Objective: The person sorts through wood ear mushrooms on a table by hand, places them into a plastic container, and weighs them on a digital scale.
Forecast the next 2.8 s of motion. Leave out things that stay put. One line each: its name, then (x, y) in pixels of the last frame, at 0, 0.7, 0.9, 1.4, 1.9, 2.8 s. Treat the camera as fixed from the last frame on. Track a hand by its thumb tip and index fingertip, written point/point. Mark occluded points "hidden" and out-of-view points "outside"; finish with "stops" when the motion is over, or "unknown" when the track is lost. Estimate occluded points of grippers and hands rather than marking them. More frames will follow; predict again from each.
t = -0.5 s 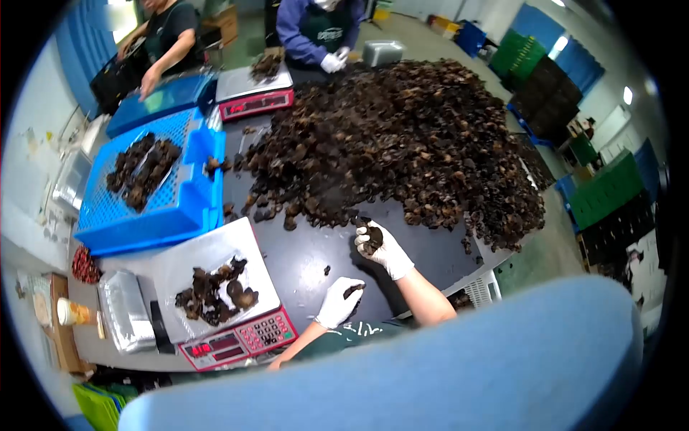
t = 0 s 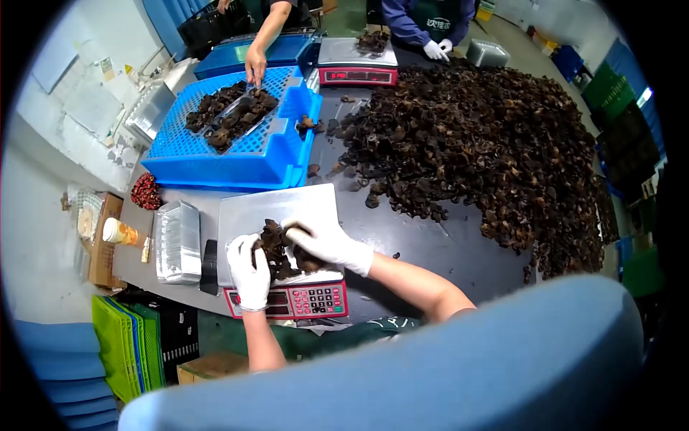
clear plastic container of mushrooms: (282, 251) (282, 251) (282, 251) (282, 251) (282, 251) (280, 219)
small wood ear mushroom piece: hidden hidden hidden (379, 232) (340, 225) hidden
left hand: (261, 251)/(258, 236) (205, 262)/(198, 245) (274, 258)/(250, 225) (311, 266)/(294, 231) (231, 269)/(213, 253) (233, 242)/(234, 235)
right hand: (289, 241)/(286, 230) (389, 211)/(389, 192) (385, 247)/(381, 243) (379, 234)/(377, 232) (352, 232)/(347, 225) (336, 215)/(327, 197)

